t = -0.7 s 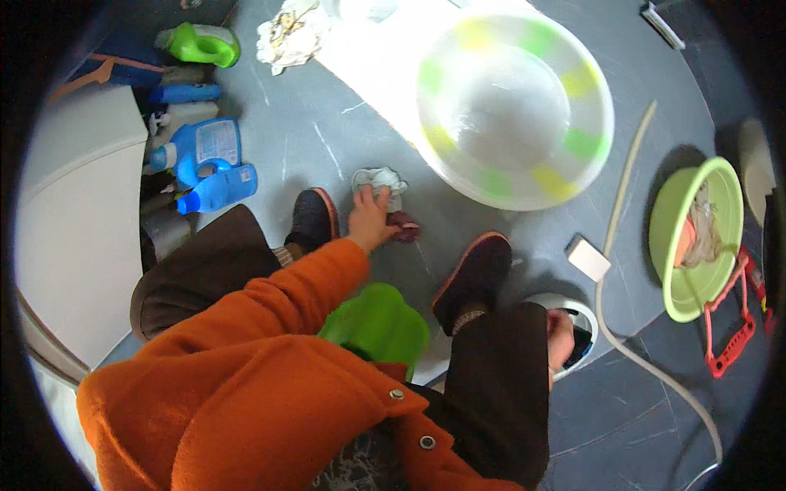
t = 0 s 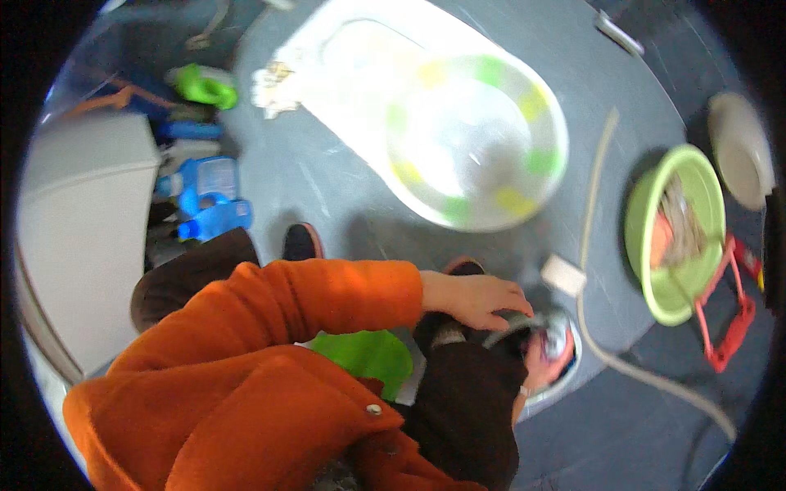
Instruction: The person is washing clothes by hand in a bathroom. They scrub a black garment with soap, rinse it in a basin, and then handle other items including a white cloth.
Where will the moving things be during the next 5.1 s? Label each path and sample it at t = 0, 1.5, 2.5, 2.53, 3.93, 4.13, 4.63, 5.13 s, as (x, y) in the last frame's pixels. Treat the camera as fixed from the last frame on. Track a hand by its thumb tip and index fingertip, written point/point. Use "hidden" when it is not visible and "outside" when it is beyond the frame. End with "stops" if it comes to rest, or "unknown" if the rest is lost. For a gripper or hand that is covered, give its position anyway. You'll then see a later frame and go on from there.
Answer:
white basin with green and yellow patches: (476, 142) (571, 96) (569, 82) stops
white printed T-shirt: (278, 88) (278, 88) (191, 97) (182, 107) (360, 228) (363, 229) (370, 230) (359, 237)
bunch of gray and maroon socks: (555, 338) (536, 346) hidden hidden hidden hidden hidden hidden
left hand: (500, 330)/(527, 316) (470, 92)/(465, 77) (146, 60)/(164, 41) (126, 68)/(144, 48) (267, 259)/(274, 251) (294, 278)/(298, 270) (319, 247)/(318, 226) (317, 250)/(319, 246)
right hand: (527, 333)/(560, 321) (536, 155)/(535, 125) (310, 116)/(314, 80) (296, 125)/(301, 83) (400, 290)/(402, 283) (396, 267)/(401, 264) (369, 174)/(371, 153) (434, 204)/(429, 194)

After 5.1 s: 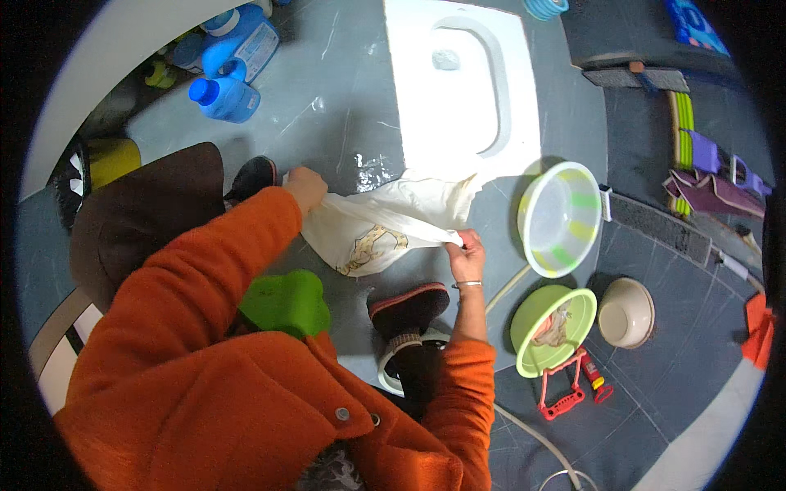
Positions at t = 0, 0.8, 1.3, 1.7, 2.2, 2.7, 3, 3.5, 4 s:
white printed T-shirt: (378, 225) (633, 244) (394, 172) (386, 164) (375, 189) (368, 195) (362, 191) (384, 264) (384, 264)
left hand: (309, 198)/(309, 194) outside (300, 208)/(310, 195) (361, 217)/(373, 205) (326, 215)/(330, 211) (304, 246)/(313, 234) (274, 162)/(267, 152) (383, 196)/(385, 191) outside/(582, 481)
right hand: (452, 241)/(453, 232) (698, 287)/(712, 277) (382, 269)/(382, 257) (402, 277)/(400, 268) (360, 286)/(360, 275) (356, 264)/(367, 258) (378, 253)/(389, 236) (510, 271)/(516, 265) (584, 481)/(589, 486)

